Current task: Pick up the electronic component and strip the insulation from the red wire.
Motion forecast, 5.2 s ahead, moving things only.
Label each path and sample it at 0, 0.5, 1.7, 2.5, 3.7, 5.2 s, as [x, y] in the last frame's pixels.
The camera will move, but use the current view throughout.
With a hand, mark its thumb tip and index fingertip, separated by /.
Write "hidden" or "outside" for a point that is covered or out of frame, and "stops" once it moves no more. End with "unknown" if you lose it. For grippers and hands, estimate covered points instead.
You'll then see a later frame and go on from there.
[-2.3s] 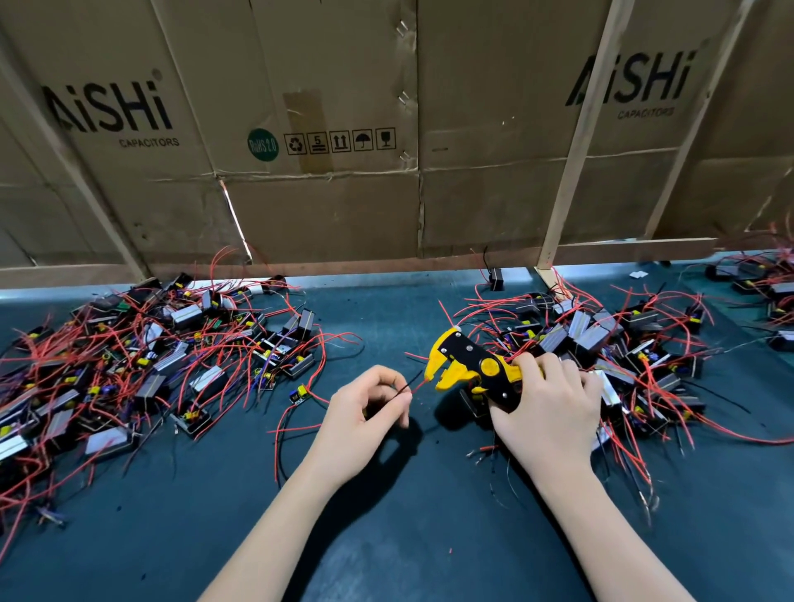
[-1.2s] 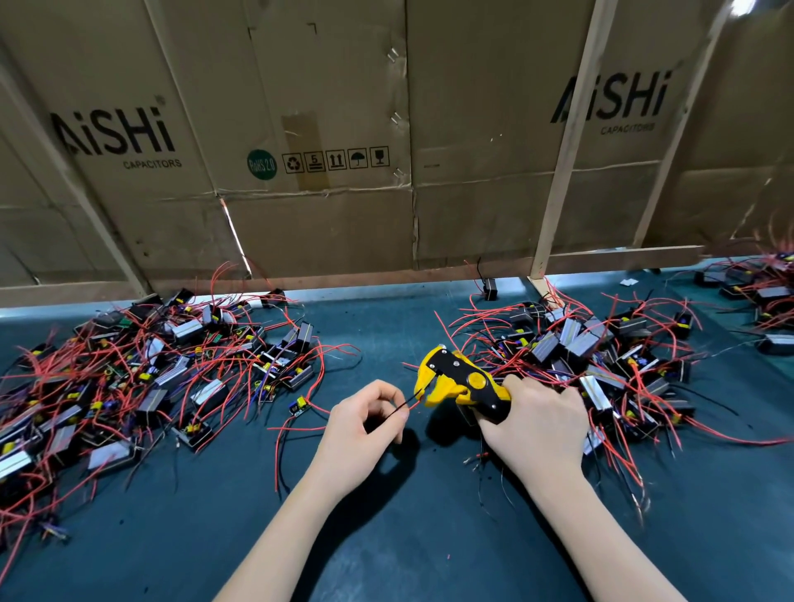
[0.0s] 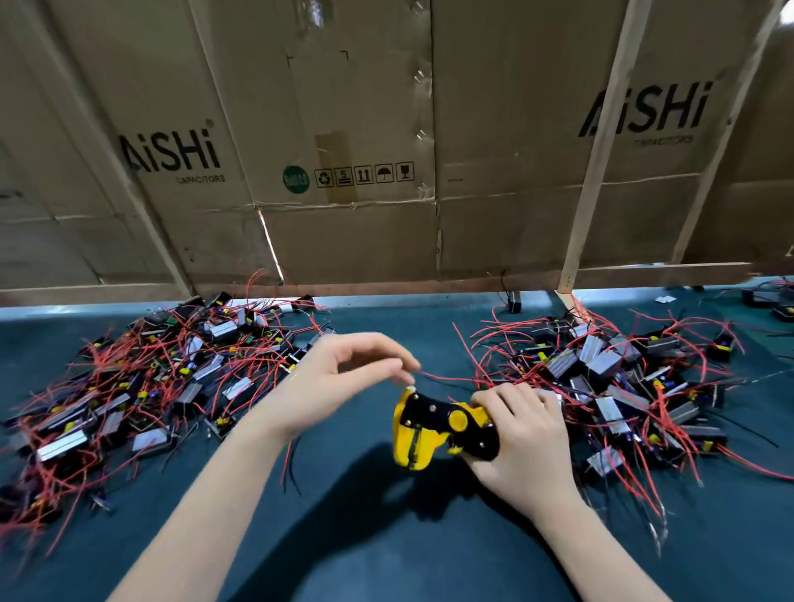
yellow and black wire stripper: [443, 426] [423, 449] [463, 406] [486, 385] [456, 397] [470, 394]
small black component with red wires: hidden [243, 325] [374, 393] [392, 431] [406, 452] [403, 449]
left hand: [387, 362]/[403, 368] [238, 335]/[240, 324] [371, 407]/[386, 391] [406, 421]/[412, 425] [419, 430]/[411, 434] [412, 435]/[409, 431]
right hand: [459, 442]/[475, 411] [452, 454]/[460, 420] [469, 424]/[486, 396] [490, 411]/[514, 384] [487, 428]/[511, 398] [486, 422]/[522, 398]

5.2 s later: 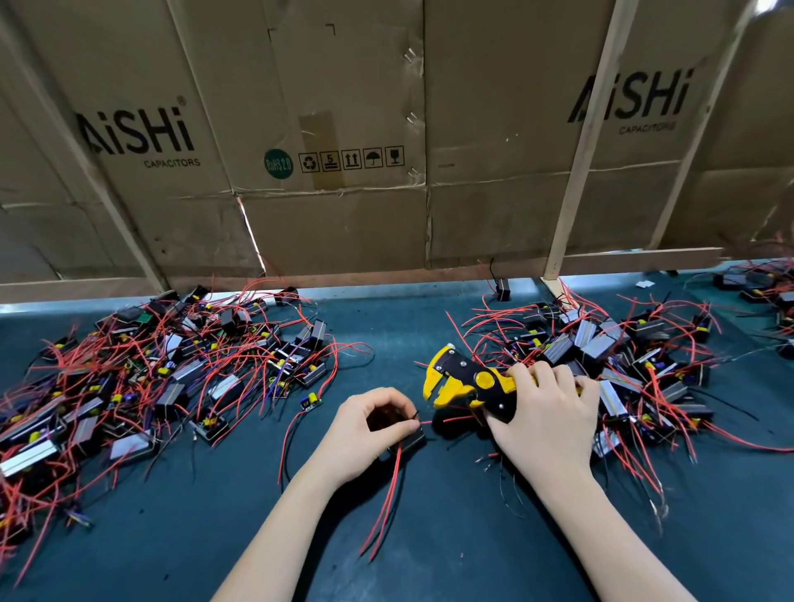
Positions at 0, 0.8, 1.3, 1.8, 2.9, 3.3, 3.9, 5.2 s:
yellow and black wire stripper: [470, 382] [460, 379] [446, 381] [445, 381] [484, 353] [477, 357] [481, 356] [527, 396]
small black component with red wires: [407, 441] [398, 426] [400, 430] [401, 428] [403, 427] [405, 428] [406, 428] hidden
left hand: [415, 426]/[412, 423] [400, 409]/[402, 405] [402, 412]/[404, 411] [404, 412]/[403, 414] [398, 420]/[401, 414] [398, 420]/[403, 410] [390, 415]/[407, 414] [452, 331]/[459, 319]
right hand: [487, 409]/[522, 384] [476, 404]/[510, 385] [461, 397]/[495, 379] [459, 393]/[493, 387] [490, 379]/[513, 356] [483, 388]/[507, 359] [486, 387]/[514, 358] [502, 387]/[523, 381]

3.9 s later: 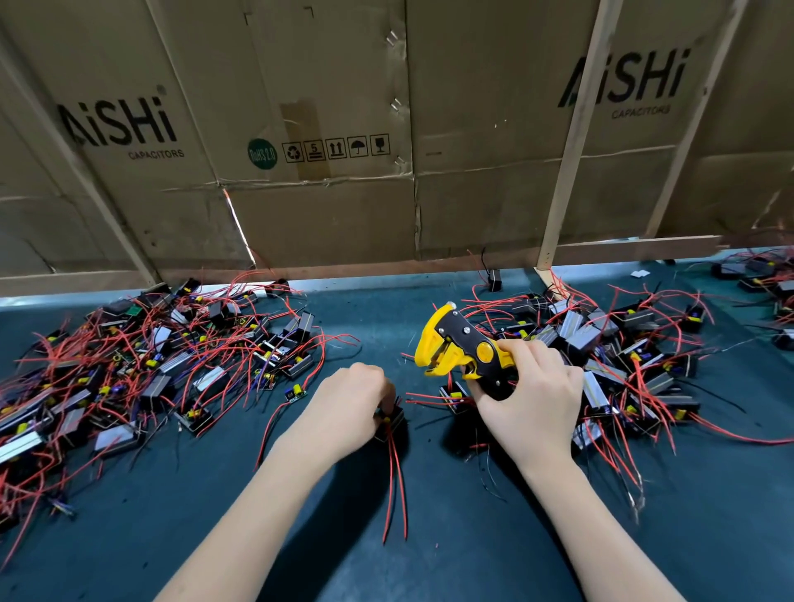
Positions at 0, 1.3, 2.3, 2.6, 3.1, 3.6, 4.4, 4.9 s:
yellow and black wire stripper: [464, 348] [504, 388] [494, 361] [491, 355] [453, 357] [447, 356] [422, 362] [429, 362]
small black component with red wires: hidden hidden [251, 283] [345, 397] [347, 388] [363, 406] [374, 408] [380, 415]
left hand: [372, 407]/[390, 406] [433, 322]/[442, 310] [242, 293]/[235, 284] [334, 395]/[325, 390] [373, 386]/[371, 383] [368, 390]/[358, 384] [380, 383]/[377, 388] [384, 392]/[379, 394]
right hand: [468, 379]/[497, 349] [480, 378]/[499, 373] [466, 373]/[480, 379] [467, 372]/[493, 381] [464, 389]/[490, 363] [473, 396]/[500, 368] [455, 399]/[470, 375] [460, 389]/[477, 366]

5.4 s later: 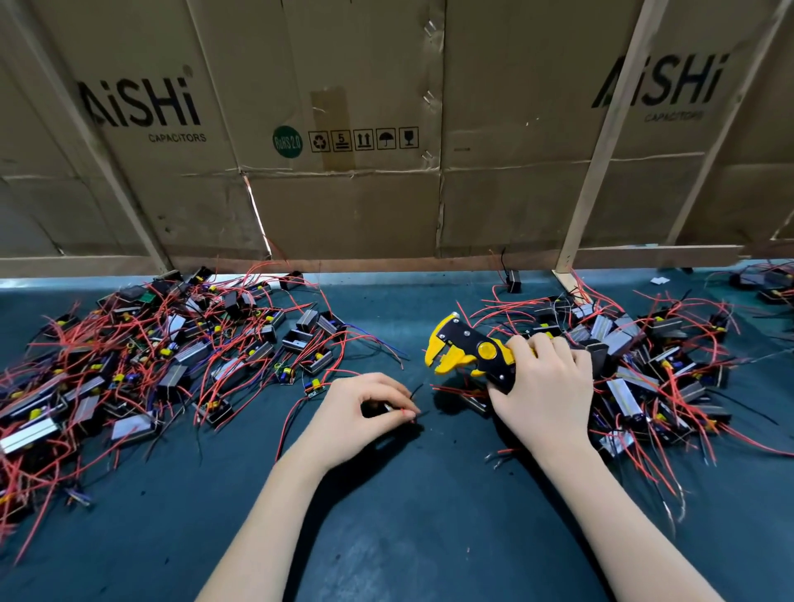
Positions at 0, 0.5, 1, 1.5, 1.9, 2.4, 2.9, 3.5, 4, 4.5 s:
yellow and black wire stripper: [471, 351] [465, 357] [449, 363] [450, 359] [449, 361] [451, 363] [467, 351] [483, 403] [520, 331] [528, 323]
small black component with red wires: [376, 408] [373, 400] [377, 402] [399, 410] [398, 411] [399, 411] [391, 404] hidden hidden hidden
small black component with red wires: hidden hidden hidden hidden hidden hidden hidden hidden [231, 289] [223, 268]
left hand: [412, 415]/[417, 413] [410, 389]/[414, 388] [406, 399]/[413, 393] [406, 385]/[410, 396] [405, 389]/[413, 400] [405, 395]/[414, 405] [395, 387]/[400, 398] [521, 322]/[538, 287] [231, 300]/[231, 285] [232, 270]/[231, 255]
right hand: [496, 382]/[520, 360] [498, 385]/[515, 360] [483, 393]/[501, 364] [481, 390]/[500, 363] [479, 387]/[498, 371] [478, 397]/[498, 388] [487, 371]/[513, 355] [501, 375]/[499, 364] [479, 347]/[475, 372] [494, 337]/[492, 355]

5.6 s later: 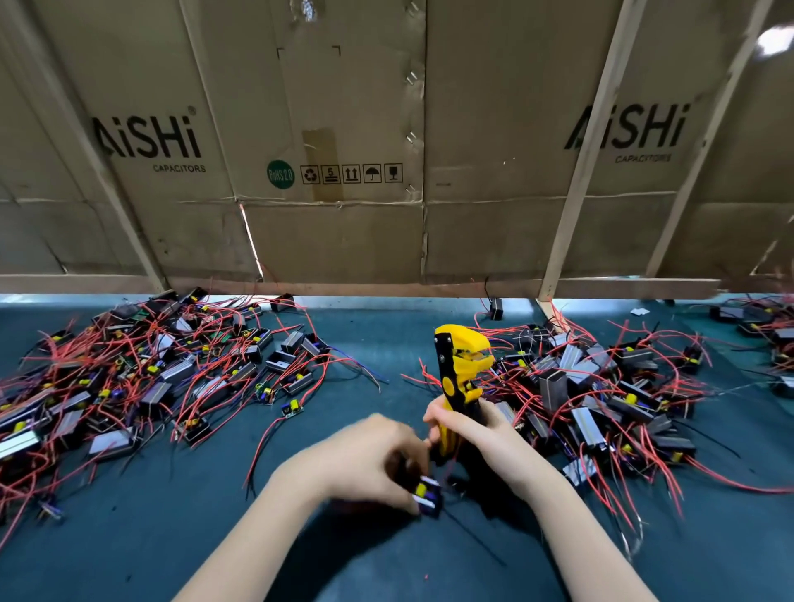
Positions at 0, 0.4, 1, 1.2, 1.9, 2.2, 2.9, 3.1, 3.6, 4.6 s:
yellow and black wire stripper: [459, 375] [535, 345] [456, 378] [448, 383] [448, 384] [454, 378] [458, 374] [459, 375] [458, 377] [466, 376]
small black component with red wires: [426, 495] [411, 472] [390, 438] [386, 446] [385, 448] [390, 445] [371, 415] [377, 422] [378, 431] [364, 419]
left hand: [423, 507]/[429, 477] [411, 415]/[406, 398] [399, 410]/[407, 436] [397, 414]/[395, 447] [398, 413]/[395, 446] [391, 438]/[404, 437] [402, 405]/[375, 385] [401, 417]/[377, 394] [401, 430]/[409, 420] [383, 412]/[384, 417]
right hand: [430, 413]/[429, 424] [488, 373]/[498, 391] [473, 420]/[505, 391] [462, 418]/[495, 392] [454, 419]/[492, 415] [462, 416]/[495, 402] [464, 407]/[501, 390] [464, 408]/[501, 389] [466, 412]/[501, 390] [486, 418]/[519, 399]

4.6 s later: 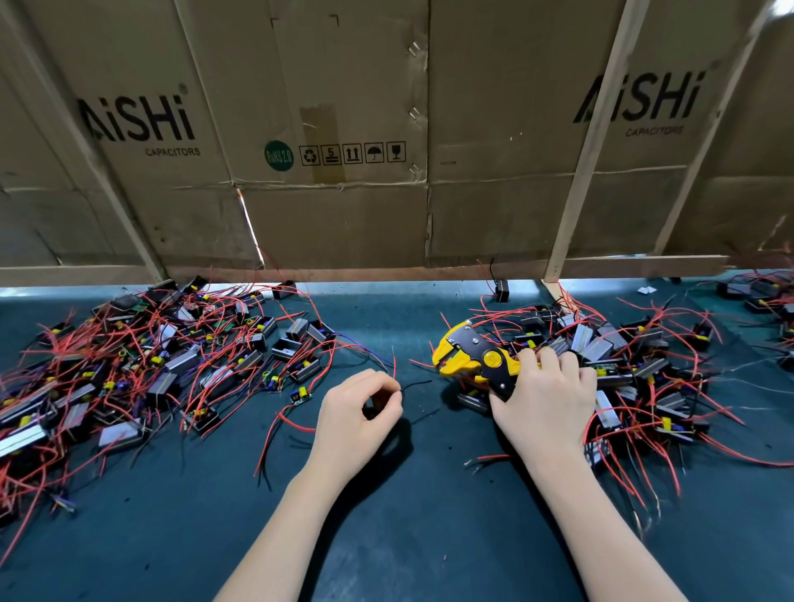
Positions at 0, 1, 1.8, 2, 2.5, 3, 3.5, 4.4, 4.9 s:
yellow and black wire stripper: [476, 359] [473, 361] [405, 449] [419, 442] [470, 365] [479, 358] [477, 347] [495, 336] [471, 340]
small black component with red wires: [375, 405] [376, 404] [484, 314] [594, 345] stops
small black component with red wires: hidden hidden hidden hidden hidden hidden [265, 318] [375, 377] [370, 389]
left hand: [395, 397]/[396, 402] [397, 396]/[397, 402] [481, 311]/[491, 294] [551, 353]/[570, 284] [181, 347]/[176, 341] [236, 306]/[245, 302] [265, 322]/[252, 315] [398, 377]/[395, 363] [384, 385]/[389, 379]
right hand: [497, 400]/[531, 380] [482, 398]/[515, 393] [434, 443]/[442, 417] [446, 449]/[451, 411] [436, 388]/[444, 404] [449, 377]/[463, 391] [451, 367]/[462, 384] [461, 352]/[476, 373] [477, 364]/[518, 361]

